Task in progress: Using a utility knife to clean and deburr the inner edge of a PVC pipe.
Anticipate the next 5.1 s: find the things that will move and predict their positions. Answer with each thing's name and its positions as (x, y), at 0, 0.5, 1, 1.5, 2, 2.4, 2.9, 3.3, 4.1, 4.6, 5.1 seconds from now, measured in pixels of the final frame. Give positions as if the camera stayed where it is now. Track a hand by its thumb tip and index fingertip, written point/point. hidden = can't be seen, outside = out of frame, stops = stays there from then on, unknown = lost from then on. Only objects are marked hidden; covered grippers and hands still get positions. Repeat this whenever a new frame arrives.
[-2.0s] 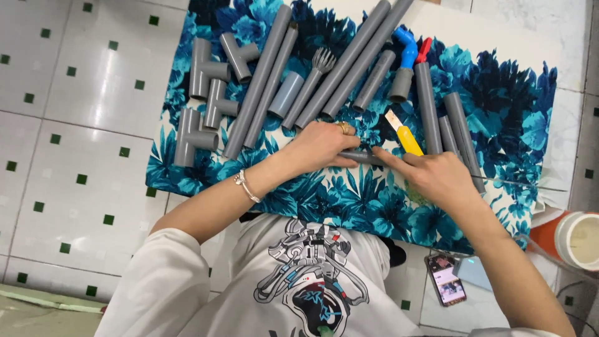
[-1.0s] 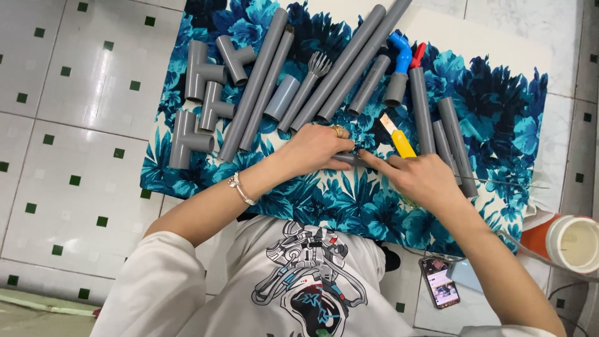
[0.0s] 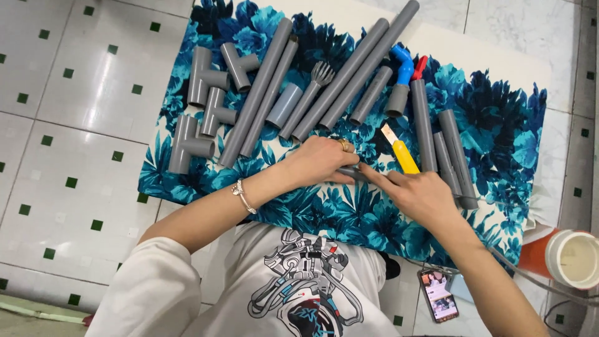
gray PVC pipe: (350, 172) (352, 177) (352, 179) (352, 179) (351, 177) (351, 176) (348, 165) (360, 129) (350, 177) (349, 176) (340, 172)
dark metal knife blade: (363, 173) (367, 178) (367, 181) (368, 181) (367, 181) (366, 179) (367, 168) (366, 163) (374, 200) (371, 192) (365, 190)
left hand: (352, 181)/(348, 166) (351, 184)/(347, 169) (353, 185)/(343, 170) (352, 185)/(343, 171) (352, 184)/(342, 170) (350, 183)/(340, 169) (351, 172)/(347, 157) (361, 133)/(376, 101) (334, 171)/(383, 99) (334, 173)/(381, 100) (330, 175)/(379, 104)
right hand: (391, 188)/(365, 170) (395, 190)/(369, 172) (398, 193)/(372, 175) (395, 190)/(370, 172) (393, 189)/(370, 173) (391, 187)/(368, 170) (393, 179)/(368, 159) (370, 179)/(360, 148) (368, 196)/(405, 178) (373, 196)/(386, 184) (370, 195)/(381, 186)

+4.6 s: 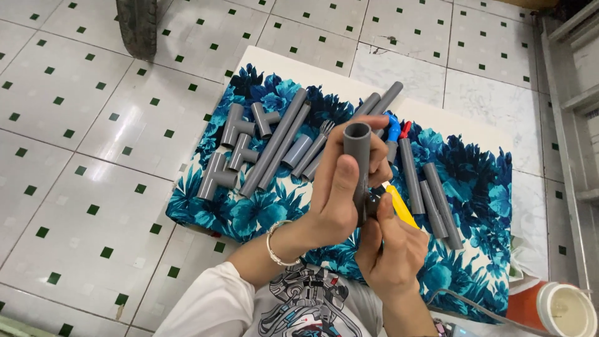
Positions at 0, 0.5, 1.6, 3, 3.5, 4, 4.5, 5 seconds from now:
gray PVC pipe: (359, 168) (353, 166) (351, 171) (346, 169) (348, 174) stops
dark metal knife blade: (372, 206) (366, 205) (363, 203) (359, 200) (356, 199) (353, 203) (360, 205) (358, 206)
left hand: (352, 160)/(379, 123) (349, 162)/(378, 126) (345, 164)/(372, 130) (340, 163)/(366, 130) (341, 163)/(367, 135) (340, 164)/(363, 135) (344, 166)/(368, 134) (346, 169)/(369, 136)
right hand: (373, 214)/(383, 195) (370, 212)/(379, 198) (368, 208)/(376, 194) (363, 206)/(371, 191) (355, 210)/(364, 193) (351, 214)/(363, 193) (362, 211)/(371, 197) (362, 213)/(371, 198)

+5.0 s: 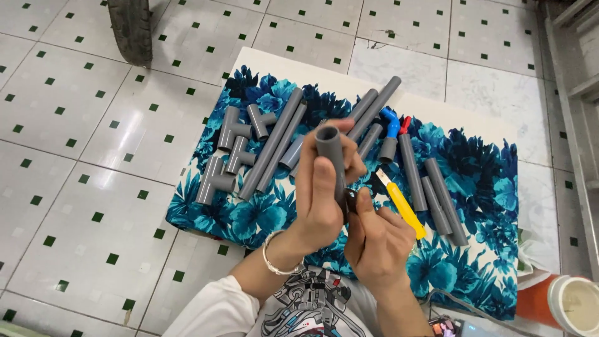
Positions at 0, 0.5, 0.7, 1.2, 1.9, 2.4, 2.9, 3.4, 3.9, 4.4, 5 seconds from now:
gray PVC pipe: (335, 168) (340, 169) (345, 173) (346, 177) (341, 179) (344, 181) (331, 179) (329, 178) (326, 175) (328, 175) (332, 176)
dark metal knife blade: (352, 200) (356, 202) (360, 205) (363, 209) (360, 216) (359, 216) (348, 212) (346, 210) (345, 211) (345, 208) (349, 206)
left hand: (332, 162)/(354, 129) (332, 162)/(359, 127) (336, 161)/(361, 125) (337, 164)/(365, 128) (327, 159)/(361, 126) (333, 171)/(360, 133) (320, 172)/(345, 136) (317, 173)/(341, 137) (318, 169)/(339, 133) (321, 170)/(343, 136) (323, 168)/(345, 134)
right hand: (357, 207)/(364, 192) (360, 209)/(366, 195) (363, 211)/(369, 196) (366, 220)/(374, 201) (362, 222)/(370, 205) (363, 221)/(368, 206) (354, 216)/(357, 205) (349, 215)/(353, 202) stops

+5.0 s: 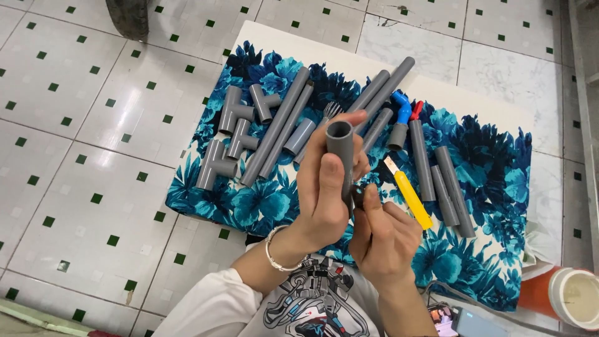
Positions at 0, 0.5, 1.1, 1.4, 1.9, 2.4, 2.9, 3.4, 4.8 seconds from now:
gray PVC pipe: (344, 165) (340, 162) (338, 164) (344, 167) (343, 167) (330, 164) (336, 173) (338, 177) (341, 178)
dark metal knife blade: (358, 197) (358, 201) (356, 201) (358, 200) (357, 200) (354, 206) (365, 220) (370, 222) (360, 212)
left hand: (336, 156)/(360, 119) (332, 155)/(354, 114) (331, 157)/(354, 118) (334, 158)/(356, 120) (334, 156)/(355, 120) (317, 148)/(340, 109) (320, 146)/(356, 110) (322, 154)/(358, 120) (332, 168)/(357, 139)
right hand: (361, 204)/(366, 190) (361, 208)/(368, 194) (359, 208)/(365, 193) (361, 206)/(367, 191) (360, 205)/(366, 191) (357, 213)/(363, 198) (364, 226)/(379, 205) (368, 229)/(386, 205) (363, 217)/(366, 204)

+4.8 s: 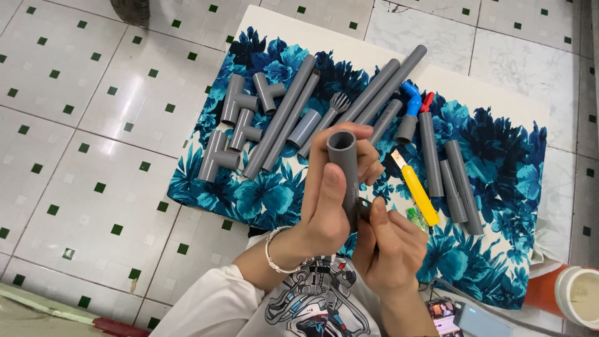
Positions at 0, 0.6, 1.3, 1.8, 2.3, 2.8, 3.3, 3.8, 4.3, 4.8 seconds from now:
left hand: (338, 167)/(366, 135) (343, 166)/(373, 133) (343, 162)/(371, 130) (333, 159)/(359, 126) (325, 150)/(362, 123) (328, 161)/(357, 128) (332, 160)/(361, 128) (339, 161)/(367, 128) (335, 159)/(363, 125) (340, 162)/(366, 127)

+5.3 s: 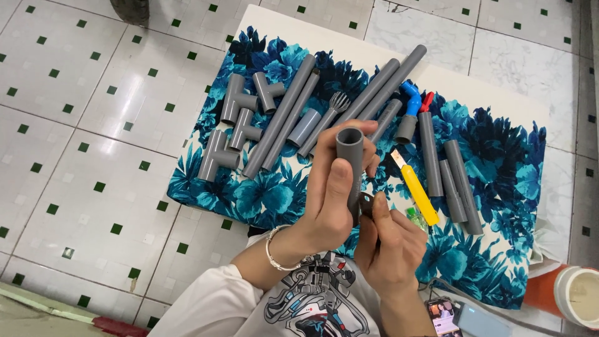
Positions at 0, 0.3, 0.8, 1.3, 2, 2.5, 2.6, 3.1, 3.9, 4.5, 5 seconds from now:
gray PVC pipe: (353, 174) (364, 179) (354, 177) (420, 113) (359, 130) (374, 147) (373, 148) (380, 150) (378, 155) stops
dark metal knife blade: (367, 205) (375, 203) (393, 218) (427, 199) (395, 194) (381, 195) stops
left hand: (345, 162)/(368, 127) (357, 171)/(381, 140) (358, 185)/(352, 138) (365, 232)/(375, 187) (349, 179)/(376, 125) (351, 174)/(375, 155) (350, 177)/(370, 155) (360, 185)/(376, 148) (367, 194)/(381, 153) stops
right hand: (369, 212)/(376, 197) (371, 208)/(377, 198) (391, 222)/(413, 200) (424, 206)/(456, 181) (394, 202)/(417, 181) (378, 203)/(399, 182) (374, 203)/(396, 183) (376, 202)/(394, 184) (380, 199)/(403, 185) (380, 201)/(399, 187) (376, 199)/(397, 182)

